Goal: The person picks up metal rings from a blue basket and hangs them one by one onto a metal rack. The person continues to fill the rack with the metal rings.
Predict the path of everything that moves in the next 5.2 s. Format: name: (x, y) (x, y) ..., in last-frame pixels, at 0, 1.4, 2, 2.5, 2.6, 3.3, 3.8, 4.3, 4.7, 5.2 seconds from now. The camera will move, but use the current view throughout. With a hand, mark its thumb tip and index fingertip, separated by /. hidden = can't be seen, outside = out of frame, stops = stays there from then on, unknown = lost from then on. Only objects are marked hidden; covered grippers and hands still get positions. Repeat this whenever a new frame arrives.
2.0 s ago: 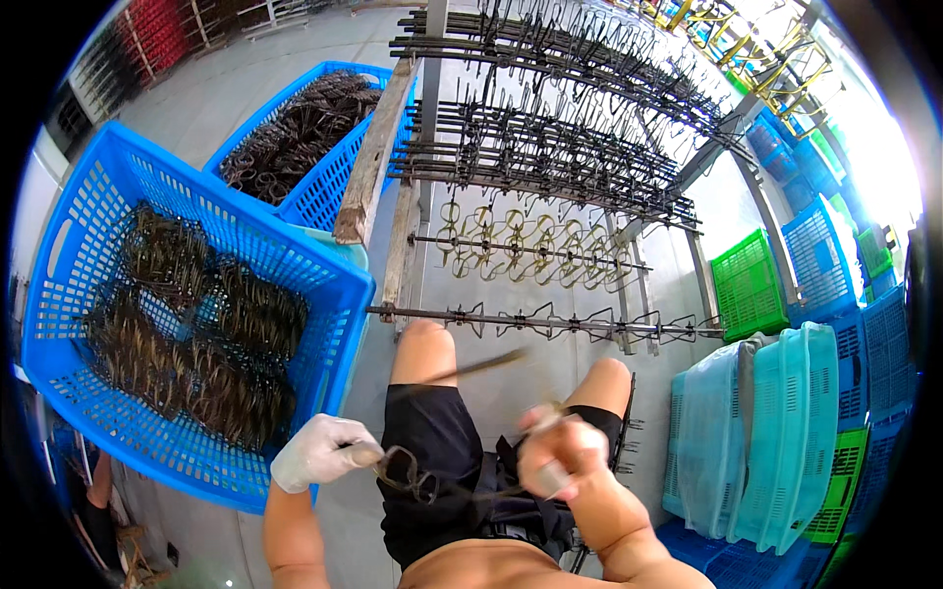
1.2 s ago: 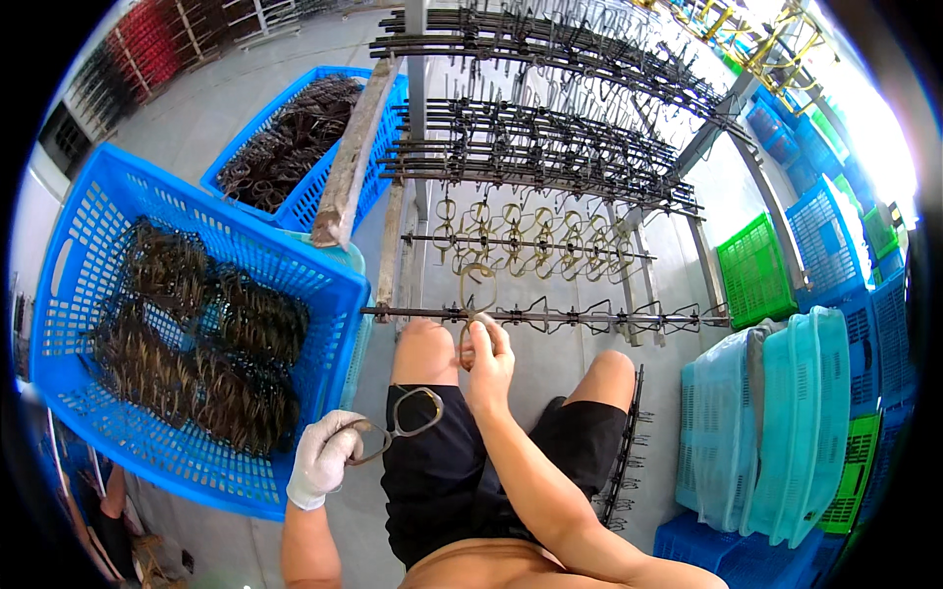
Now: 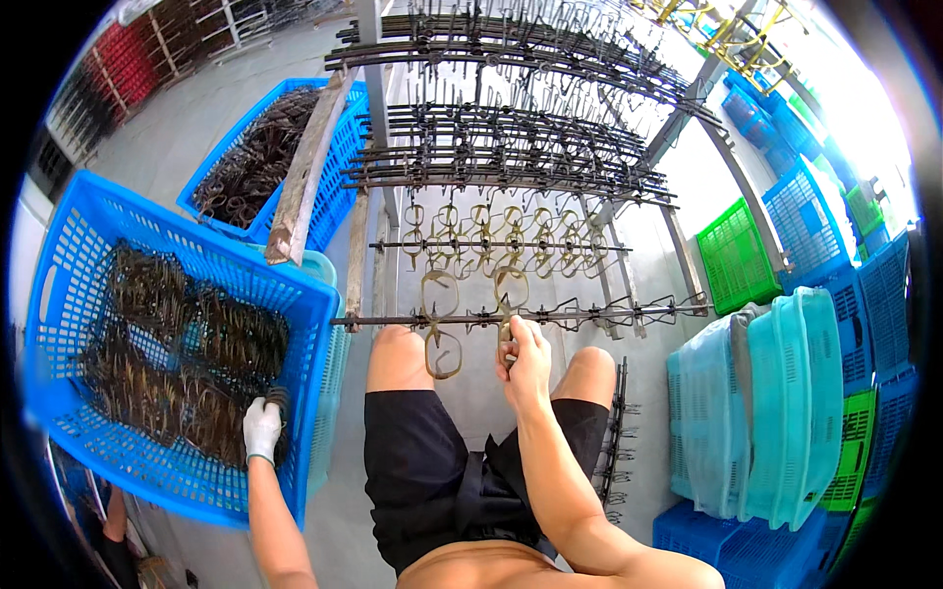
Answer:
olive eyeglass frame: hidden (469, 451) (562, 317) stops
olive eyeglass frame: hidden hidden hidden (500, 455) (506, 453) (611, 317) (601, 313) stops
olive eyeglass frame: hidden hidden hidden hidden hidden (535, 459) (581, 422) (638, 429) (672, 315) (665, 306)
olive eyeglass frame: (274, 403) (431, 499) (461, 472) (484, 486) (490, 490) (500, 468) (545, 461) (557, 458) (565, 494) (571, 450)
left hand: (273, 398)/(268, 404) (406, 483)/(407, 471) (416, 463)/(422, 431) (459, 458)/(465, 421) (465, 456)/(462, 443) (471, 465)/(461, 453) (507, 446)/(522, 406) (559, 438)/(549, 418) (554, 474)/(533, 471) (534, 469)/(536, 475)
right hand: (517, 320)/(507, 326) (546, 459)/(498, 471) (571, 318)/(561, 323) (539, 443)/(516, 435) (560, 457)/(526, 466) (636, 320)/(617, 326) (601, 392)/(592, 369) (657, 436)/(638, 434) (675, 323)/(671, 321) (664, 315)/(664, 313)

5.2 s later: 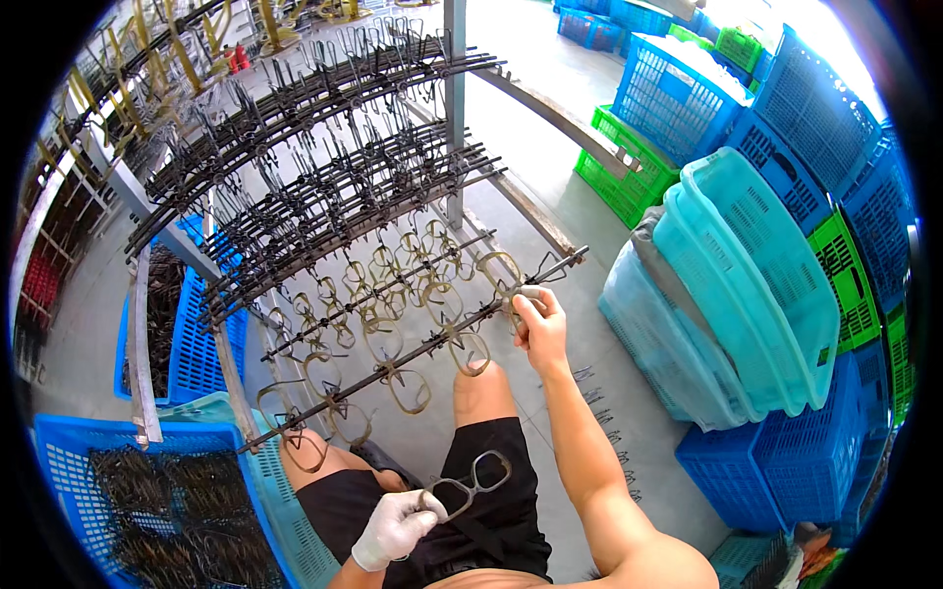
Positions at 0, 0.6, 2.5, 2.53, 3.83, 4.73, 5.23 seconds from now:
olive eyeglass frame: (469, 484) (604, 324) hidden hidden hidden hidden hidden
bunch of eyeglass frames: hidden hidden (198, 473) (198, 473) (242, 539) (254, 535) (265, 519)
olive eyeglass frame: hidden hidden hidden hidden hidden (282, 413) (257, 431)
left hand: (434, 516)/(443, 519) (293, 453)/(279, 435) (195, 461)/(175, 470) (193, 463)/(177, 470) (217, 544)/(232, 507) (215, 529)/(231, 508) (235, 515)/(255, 493)
right hand: (519, 299)/(523, 293) (595, 338)/(588, 328) (420, 490)/(418, 465) (416, 493)/(413, 468) (292, 534)/(275, 520) (288, 431)/(293, 433) (323, 514)/(309, 511)

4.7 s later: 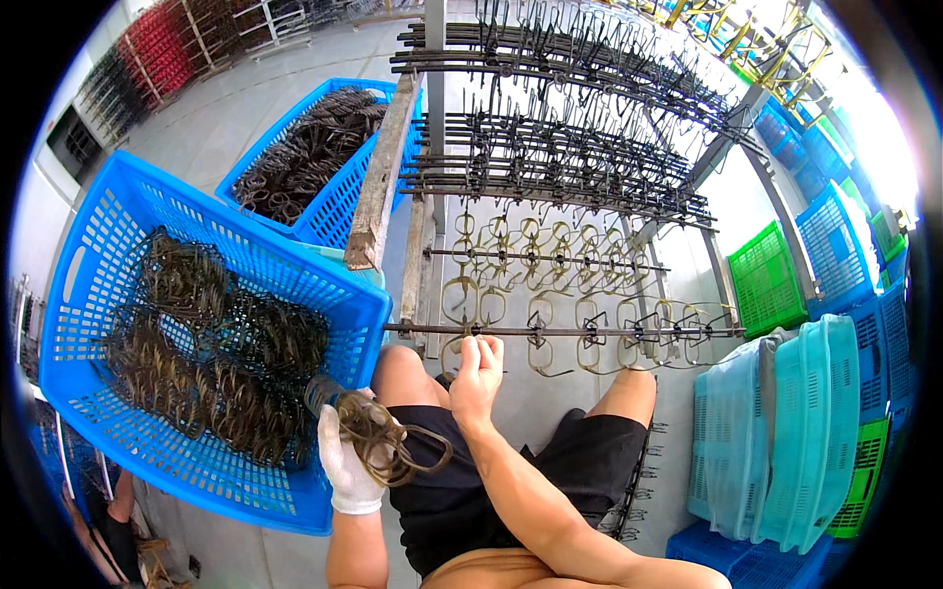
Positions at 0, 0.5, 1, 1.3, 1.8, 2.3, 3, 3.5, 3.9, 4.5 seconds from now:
bunch of eyeglass frames: (374, 430) (400, 418) (407, 417) (422, 418) (431, 416) (465, 431) (486, 425) (489, 420) (478, 425) (505, 445)
olive eyeglass frame: hidden (493, 440) (529, 330) (524, 324) (526, 329) (526, 329) (526, 329) (526, 329) (526, 329) hidden
olive eyeglass frame: hidden hidden hidden hidden (645, 361) (585, 326) (593, 329) (593, 329) (593, 329) hidden
olive eyeglass frame: hidden hidden hidden hidden hidden hidden (703, 358) (638, 330) (638, 328) hidden
left hand: (324, 406)/(359, 391) (366, 401)/(401, 387) (432, 431)/(408, 383) (440, 433)/(417, 384) (450, 433)/(442, 384) (485, 449)/(471, 415) (509, 425)/(513, 388) (509, 438)/(521, 411) (502, 442)/(517, 416) (500, 433)/(521, 405)
right hand: (465, 341)/(459, 344) (526, 437)/(488, 428) (541, 343)/(533, 343) (532, 345)/(532, 336) (633, 402)/(617, 373) (599, 341)/(582, 346) (705, 384)/(689, 375) (649, 335)/(638, 338) (654, 336)/(643, 338) (662, 339)/(652, 336)

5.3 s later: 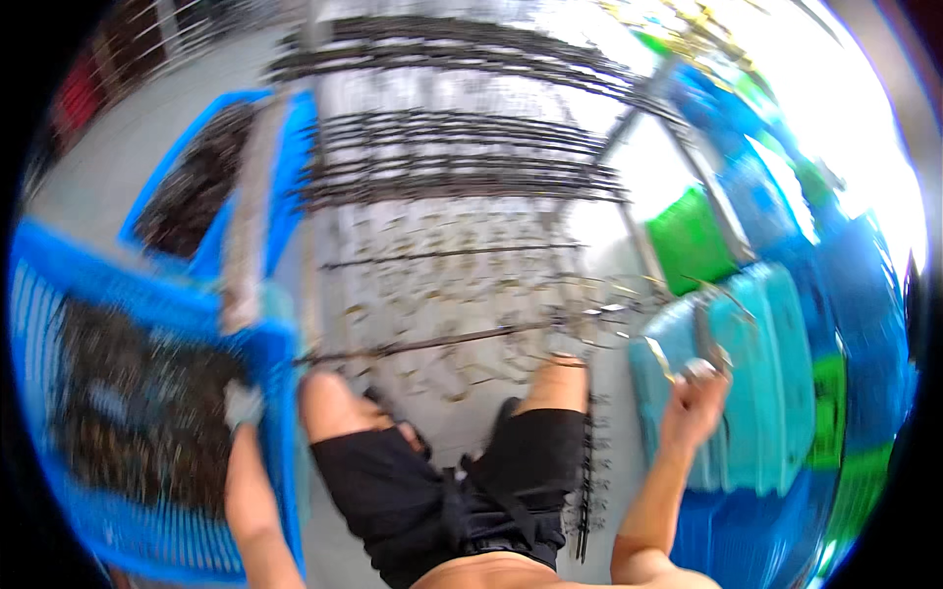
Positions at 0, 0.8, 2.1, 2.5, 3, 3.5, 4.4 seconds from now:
dark metal rod with clips: (479, 336) (479, 336) (479, 336) (479, 336) (480, 324) (535, 320) hidden
olive eyeglass frame: (685, 353) (608, 303) hidden hidden hidden hidden hidden
olive eyeglass frame: hidden (230, 414) (324, 439) (216, 369) (290, 346) (125, 493) hidden
left hand: (254, 387)/(238, 389) (229, 426)/(233, 393) (342, 451)/(310, 393) (273, 364)/(250, 341) (318, 366)/(298, 349) (101, 535)/(94, 499) unknown
right hand: (717, 370)/(711, 347) (624, 309)/(613, 322) (661, 305)/(644, 306) (650, 300)/(638, 302) (655, 304)/(661, 288) (773, 288)/(768, 289) unknown

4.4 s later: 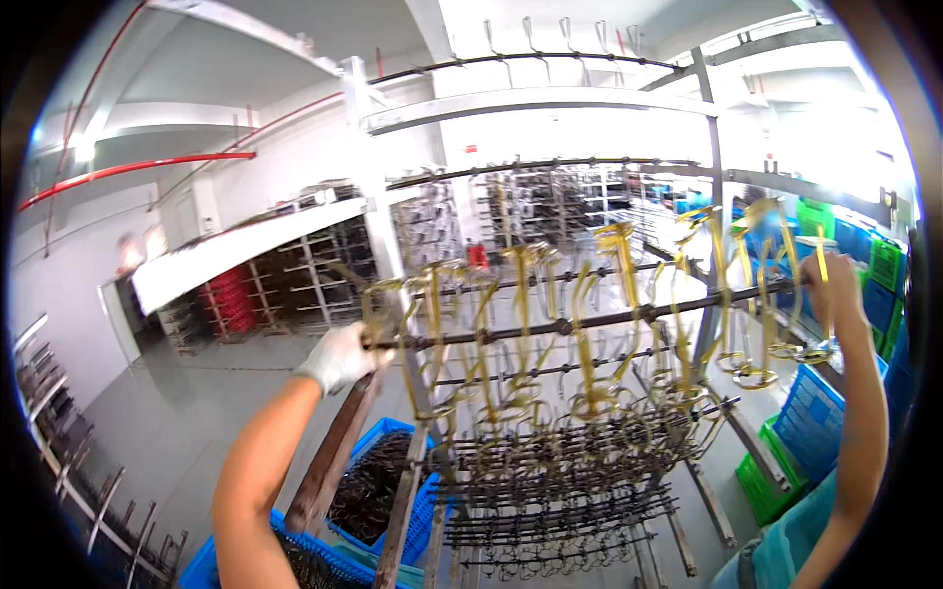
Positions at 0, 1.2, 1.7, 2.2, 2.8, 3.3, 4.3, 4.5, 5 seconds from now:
dark metal rod with clips: (589, 321) (527, 329) (527, 329) (527, 329) hidden hidden hidden hidden hidden
dark metal rod with clips: hidden hidden (588, 492) outside outside outside outside stops
olive eyeglass frame: (376, 317) hidden (474, 534) outside outside outside outside outside outside
left hand: (392, 356)/(372, 341) outside (478, 524)/(470, 521) outside/(463, 587) outside outside outside outside outside
right hand: (814, 281)/(811, 274) (673, 493)/(669, 492) (691, 452)/(684, 456) (701, 569)/(695, 572) (693, 569)/(684, 573) outside outside outside outside

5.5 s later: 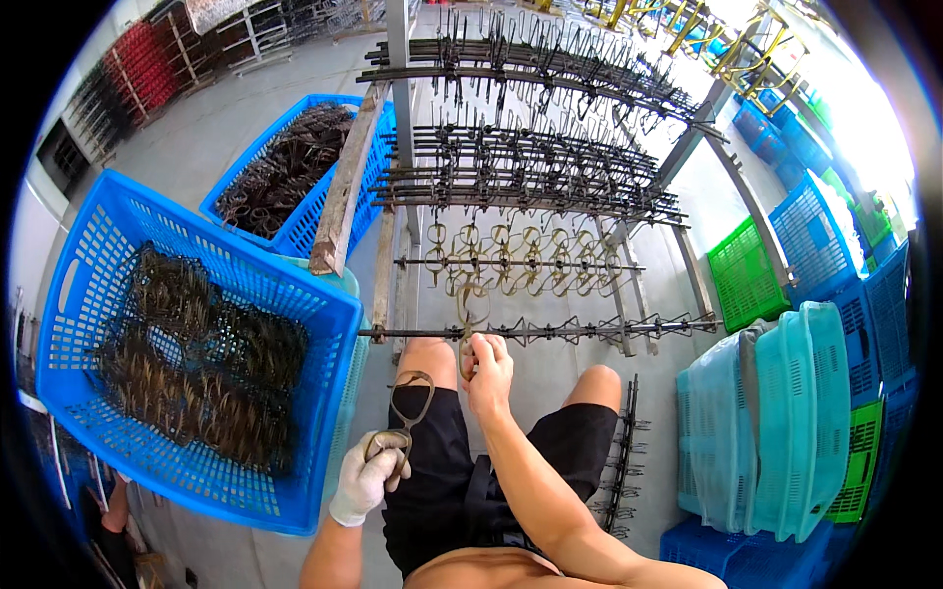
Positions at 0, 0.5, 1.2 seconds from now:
olive eyeglass frame: (401, 417) (421, 474) (534, 339)
left hand: (390, 453)/(401, 447) (406, 473)/(425, 473) (258, 350)/(251, 348)
right hand: (477, 333)/(472, 339) (465, 395)/(477, 355) (544, 353)/(531, 343)

